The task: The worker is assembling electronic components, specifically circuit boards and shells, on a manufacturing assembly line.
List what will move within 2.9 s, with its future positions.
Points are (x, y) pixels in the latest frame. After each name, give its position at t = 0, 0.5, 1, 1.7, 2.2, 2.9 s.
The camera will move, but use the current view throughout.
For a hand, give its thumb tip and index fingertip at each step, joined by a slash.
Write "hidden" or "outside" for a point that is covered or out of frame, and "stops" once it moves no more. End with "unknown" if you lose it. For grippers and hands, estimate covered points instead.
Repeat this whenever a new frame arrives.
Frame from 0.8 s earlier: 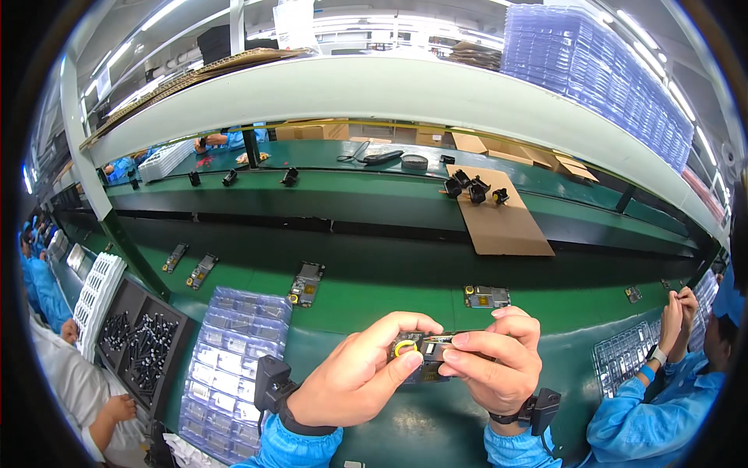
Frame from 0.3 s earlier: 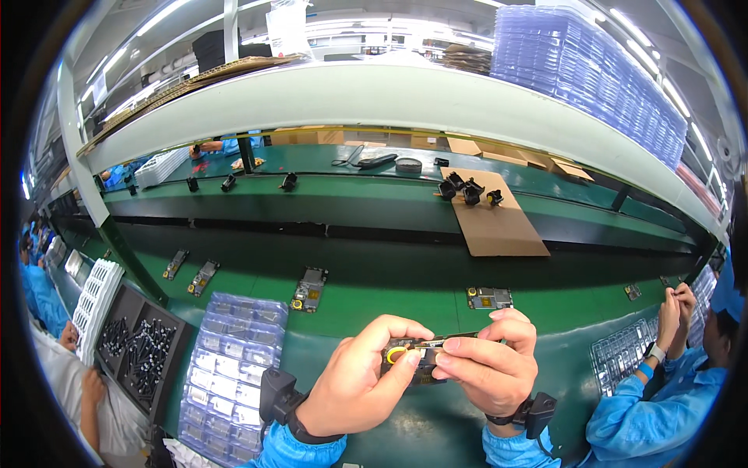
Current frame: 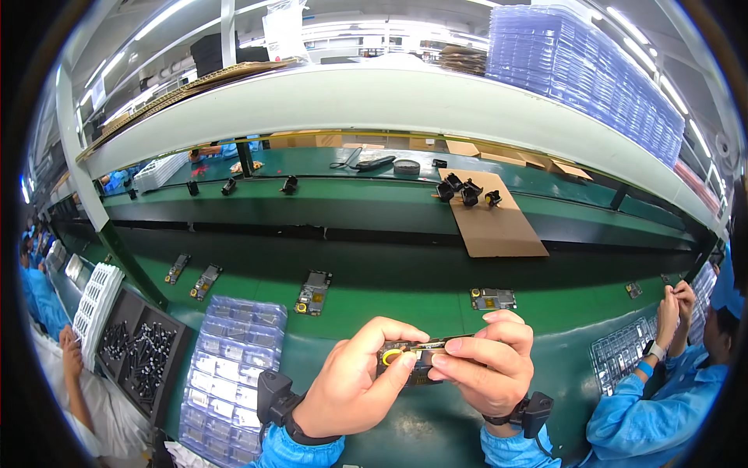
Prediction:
left hand: (411, 357)/(419, 336) (411, 361)/(417, 338) (418, 352)/(419, 339) (417, 362)/(421, 334) (409, 347)/(412, 323) (398, 341)/(393, 322)
right hand: (430, 375)/(435, 361) (438, 361)/(449, 345) (441, 354)/(451, 334) (446, 358)/(448, 332) (448, 356)/(441, 328) (457, 350)/(436, 334)

